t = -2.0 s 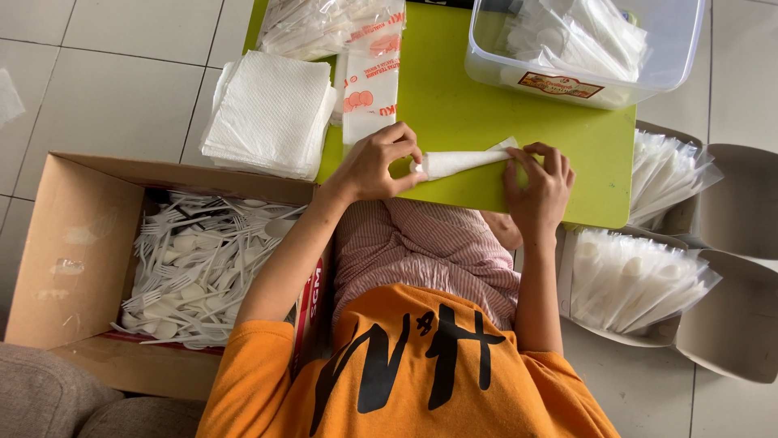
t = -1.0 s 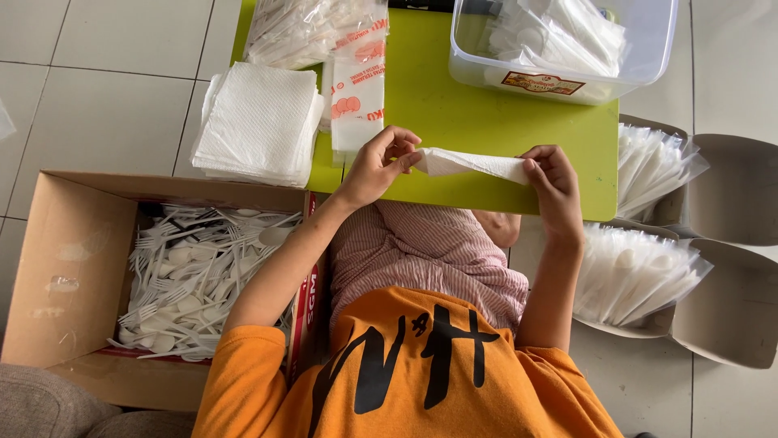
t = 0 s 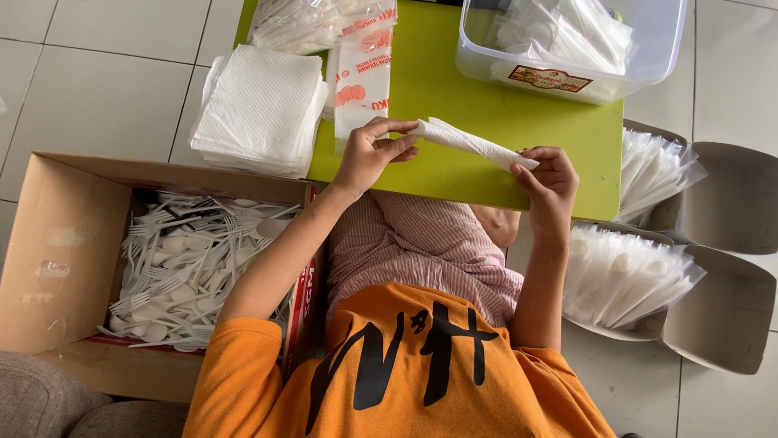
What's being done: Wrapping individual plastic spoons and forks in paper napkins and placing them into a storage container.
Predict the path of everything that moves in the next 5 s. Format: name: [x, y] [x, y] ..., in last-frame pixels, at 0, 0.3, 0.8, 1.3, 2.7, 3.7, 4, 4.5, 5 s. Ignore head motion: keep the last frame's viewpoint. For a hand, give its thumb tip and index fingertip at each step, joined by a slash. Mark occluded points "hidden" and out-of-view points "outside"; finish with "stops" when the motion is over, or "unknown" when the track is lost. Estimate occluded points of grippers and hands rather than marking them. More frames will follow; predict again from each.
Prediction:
napkin-wrapped plastic cutlery: [474, 144] [466, 148] [474, 154] [468, 156] [465, 147] [431, 148] [424, 141] [503, 87] [510, 110]
left hand: [416, 136]/[417, 124] [410, 132]/[413, 137] [412, 143]/[419, 131] [411, 135]/[412, 147] [411, 137]/[414, 137] [382, 120]/[382, 141] [358, 108]/[369, 123] [343, 144]/[351, 131] [362, 134]/[366, 131]
right hand: [512, 167]/[528, 157] [505, 167]/[517, 154] [516, 170]/[526, 158] [512, 174]/[523, 162] [501, 169]/[513, 159] [474, 165]/[482, 163] [472, 157]/[475, 154] [473, 148]/[470, 123] [460, 153]/[459, 136]

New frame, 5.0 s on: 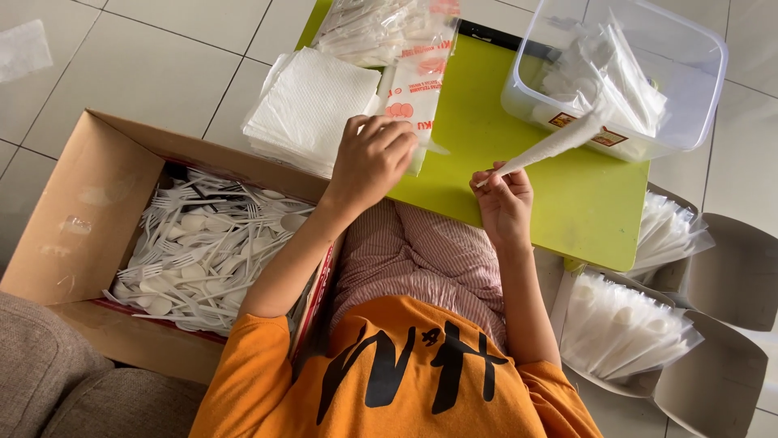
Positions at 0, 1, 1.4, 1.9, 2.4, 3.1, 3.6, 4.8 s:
napkin-wrapped plastic cutlery: [550, 146] [562, 150] [566, 155] [566, 158] [544, 180] [566, 192] [566, 187] [551, 179]
clear plastic sleeve: [419, 141] [458, 212] [460, 201] [464, 198] [466, 200] [493, 204] [493, 206] [515, 200]
left hand: [412, 143]/[417, 141] [484, 189]/[483, 180] [483, 184]/[478, 173] [486, 186]/[477, 168] [487, 184]/[486, 165] [486, 176]/[489, 164] [494, 183]/[496, 177] [494, 192]/[497, 181]
right hand: [495, 178]/[496, 162] [506, 170]/[509, 157] [500, 174]/[507, 162] [498, 177]/[505, 170] [488, 176]/[490, 174] [501, 181]/[506, 181] [495, 182]/[499, 173] [604, 185]/[603, 161]

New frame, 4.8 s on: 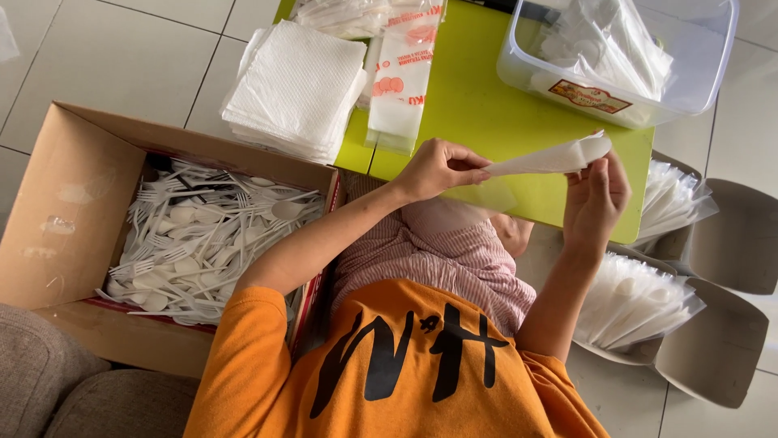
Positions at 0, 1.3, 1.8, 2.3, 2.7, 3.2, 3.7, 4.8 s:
napkin-wrapped plastic cutlery: [547, 159] [471, 160] [622, 18] [602, 18] [602, 18] hidden hidden hidden
clear plastic sleeve: [511, 183] [479, 160] [619, 18] [604, 13] [604, 13] hidden hidden hidden
left hand: [488, 176]/[490, 164] [458, 118]/[464, 100] [426, 88]/[463, 101] [429, 79]/[467, 100] [462, 133]/[462, 122] [358, 92]/[351, 62] [295, 126]/[283, 100] [304, 133]/[290, 106]
right hand: [604, 162]/[601, 136] [492, 170]/[495, 164] [673, 13]/[653, 9] [639, 16]/outside [617, 18]/[629, 23] [453, 53]/[457, 10] [356, 89]/[330, 78] [316, 56]/[298, 43]

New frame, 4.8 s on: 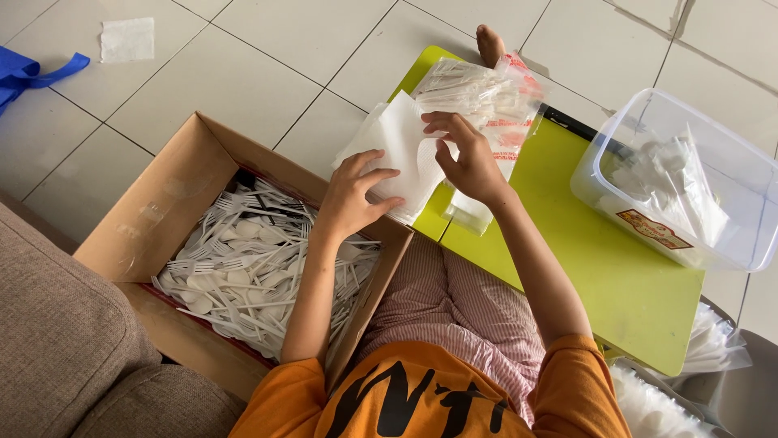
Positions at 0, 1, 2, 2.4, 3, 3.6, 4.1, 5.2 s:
white paper napkin: [405, 152] [403, 146] [496, 184] [528, 258] [641, 236] [564, 254] stops
left hand: [402, 199]/[397, 174] [393, 188]/[394, 186] [447, 207]/[454, 207] [511, 255]/[518, 255] [610, 246]/[625, 239] [561, 303]/[545, 281] [556, 300]/[554, 274] [550, 301]/[556, 277]
right hand: [439, 143]/[430, 132] [409, 179]/[402, 146] [534, 189]/[540, 182] [601, 284]/[608, 251] [659, 250]/[654, 252] [566, 295]/[575, 288] [574, 303]/[591, 287] [582, 294]/[603, 286]

